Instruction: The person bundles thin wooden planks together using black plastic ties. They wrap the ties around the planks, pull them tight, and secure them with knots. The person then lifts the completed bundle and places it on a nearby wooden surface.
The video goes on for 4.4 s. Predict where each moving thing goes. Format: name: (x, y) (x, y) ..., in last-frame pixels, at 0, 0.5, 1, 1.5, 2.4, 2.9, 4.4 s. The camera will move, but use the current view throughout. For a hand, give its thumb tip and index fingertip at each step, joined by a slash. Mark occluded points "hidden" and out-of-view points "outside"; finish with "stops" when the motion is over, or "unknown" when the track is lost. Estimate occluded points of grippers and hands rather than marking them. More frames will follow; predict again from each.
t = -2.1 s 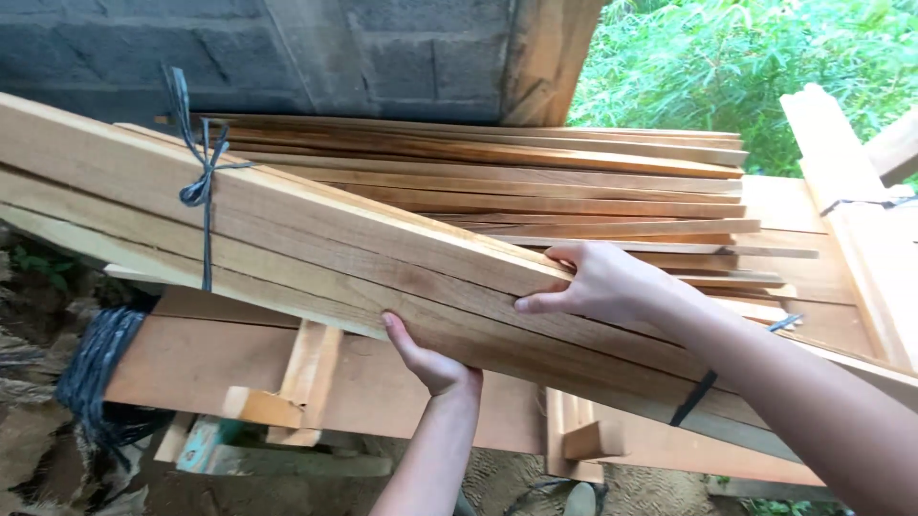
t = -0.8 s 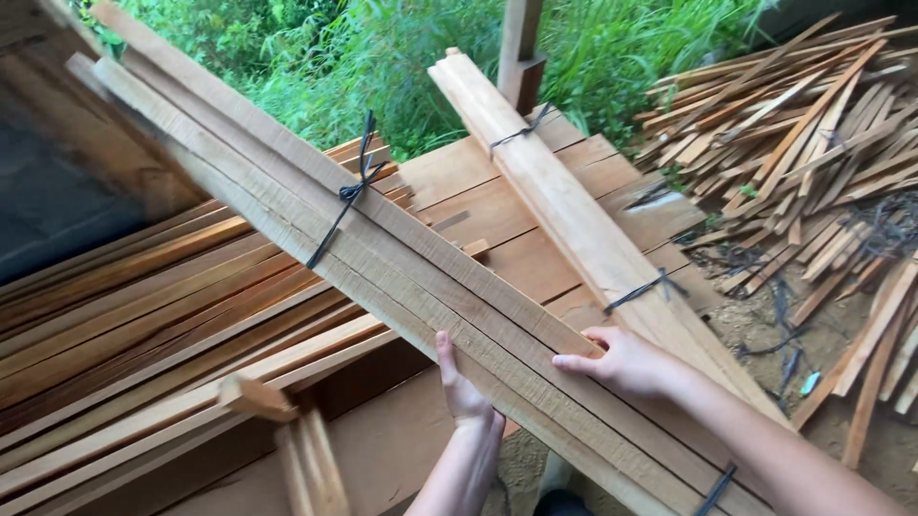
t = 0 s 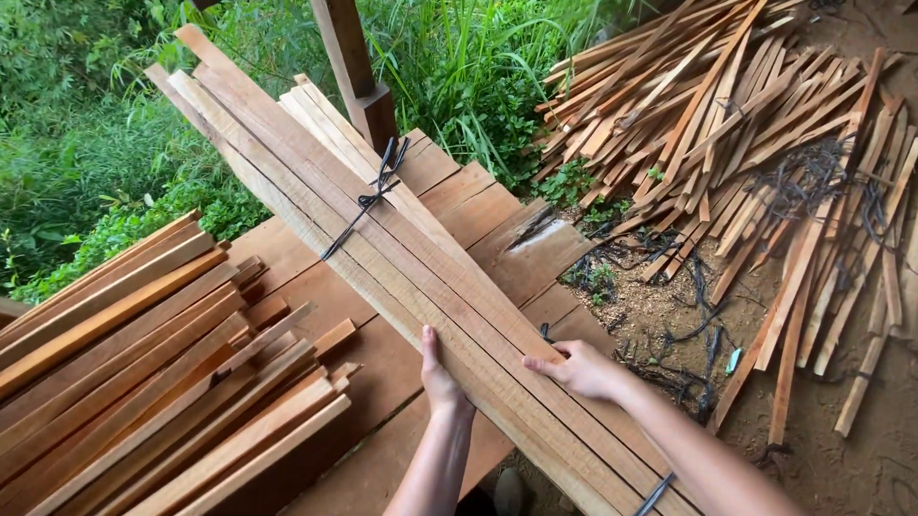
tied bundle of wooden planks: (470, 344) (438, 281) (440, 267) (443, 269) (442, 284) (460, 285) (454, 279)
left hand: (427, 333)/(447, 328) (405, 256)/(419, 269) (410, 243)/(421, 261) (411, 244)/(419, 264) (494, 404)/(479, 400) (519, 402)/(514, 400) (512, 402)/(512, 391)
right hand: (526, 364)/(547, 358) (479, 283)/(498, 306) (475, 267)/(495, 286) (473, 277)/(504, 286) (588, 405)/(593, 395) (586, 405)/(608, 409) (584, 399)/(600, 405)

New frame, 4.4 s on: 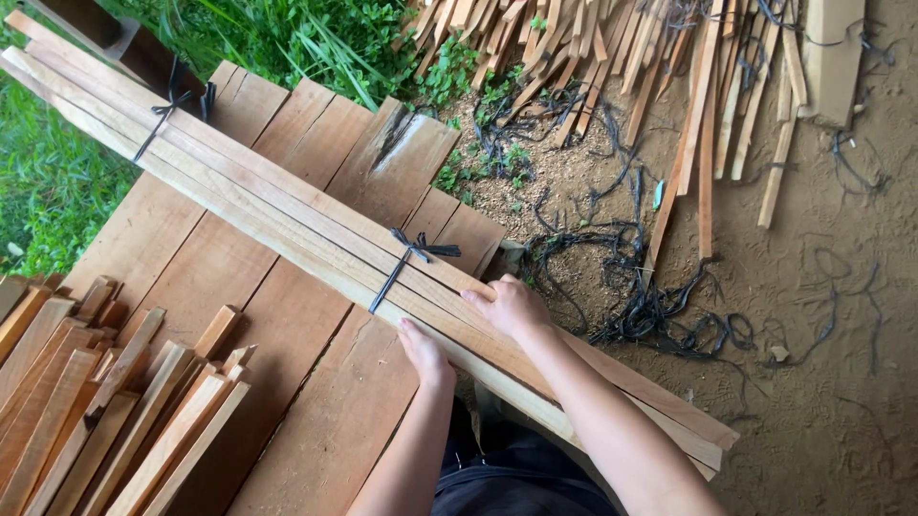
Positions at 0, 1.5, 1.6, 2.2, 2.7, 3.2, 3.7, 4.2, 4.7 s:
tied bundle of wooden planks: (298, 222) (312, 242) stops
left hand: (402, 319)/(409, 308) (343, 348)/(313, 335) (324, 367)/(286, 354) outside outside outside outside outside outside
right hand: (464, 292)/(493, 291) (447, 299)/(462, 268) (419, 314)/(432, 277) (238, 488)/(239, 433) outside outside outside outside outside

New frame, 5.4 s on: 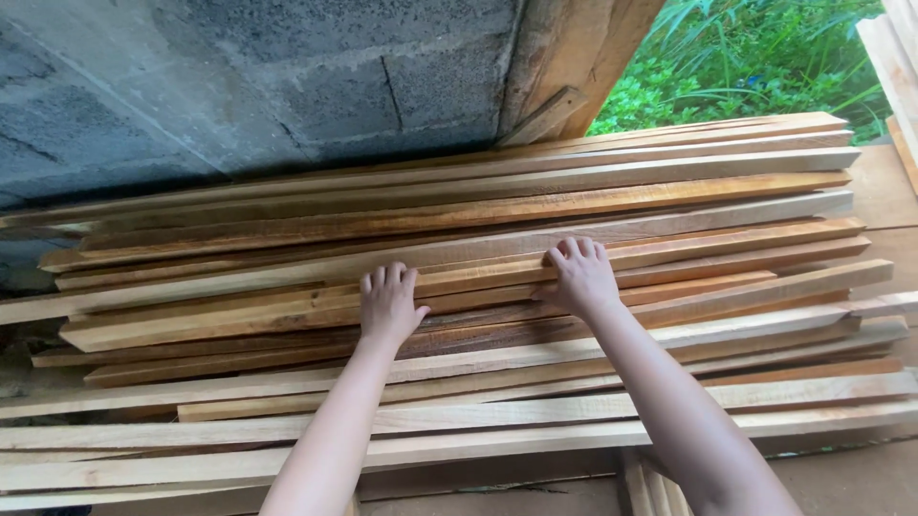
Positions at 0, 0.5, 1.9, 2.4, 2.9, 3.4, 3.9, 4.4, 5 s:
thin yellowish wooden plank: (473, 278) (483, 296) outside (490, 465) (489, 491) outside outside outside outside
thin orange-brown wooden plank: (480, 297) (479, 308) (479, 364) stops
left hand: (429, 308)/(412, 265) (413, 317)/(414, 302) outside (436, 482)/(421, 453) (437, 500)/(424, 465) outside outside outside outside
right hand: (533, 296)/(548, 251) (540, 299)/(546, 277) outside/(587, 499) (530, 469)/(543, 435) (524, 504)/(544, 466) outside outside outside outside

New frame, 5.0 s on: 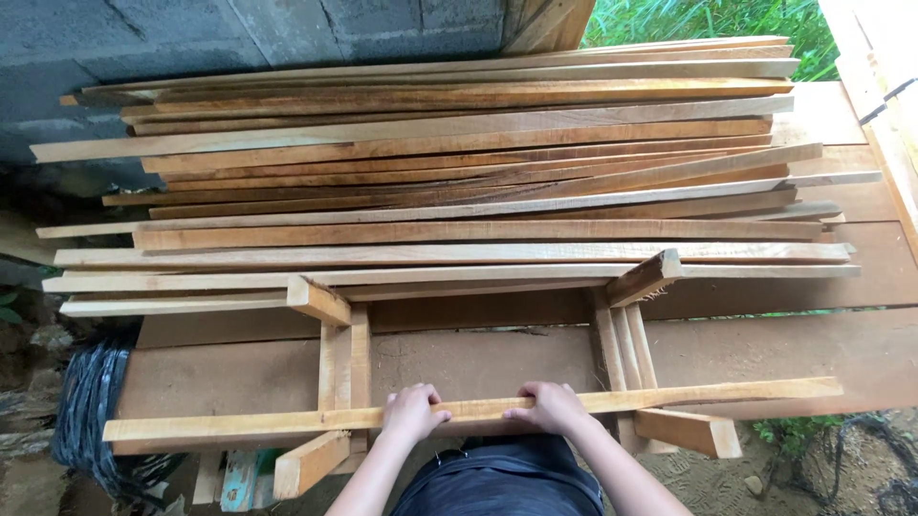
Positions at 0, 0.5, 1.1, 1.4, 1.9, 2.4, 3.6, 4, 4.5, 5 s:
thin orange-brown wooden plank: (476, 229) (476, 229) (487, 236) (490, 245) (497, 283) (496, 329) (492, 388) stops
left hand: (452, 413)/(439, 404) (462, 281)/(446, 260) (435, 251)/(419, 229) (436, 265)/(425, 242) (430, 303)/(424, 272) (447, 346)/(440, 323) (456, 405)/(435, 369) (465, 409)/(451, 369) (460, 411)/(444, 361) (459, 411)/(444, 366)
right hand: (503, 414)/(522, 400) (521, 270)/(536, 253) (524, 244)/(547, 217) (530, 261)/(545, 235) (577, 295)/(583, 267) (539, 338)/(548, 312) (520, 392)/(529, 370) (516, 394)/(535, 367) (511, 385)/(527, 364) (506, 384)/(527, 365)

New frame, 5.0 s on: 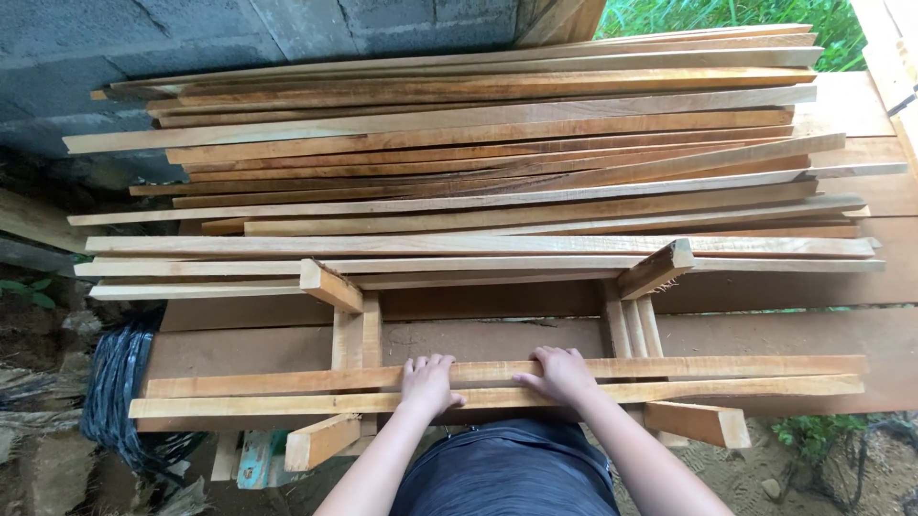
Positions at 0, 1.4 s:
left hand: (465, 401)/(451, 357) (463, 248)/(455, 241)
right hand: (513, 375)/(534, 357) (538, 239)/(547, 235)

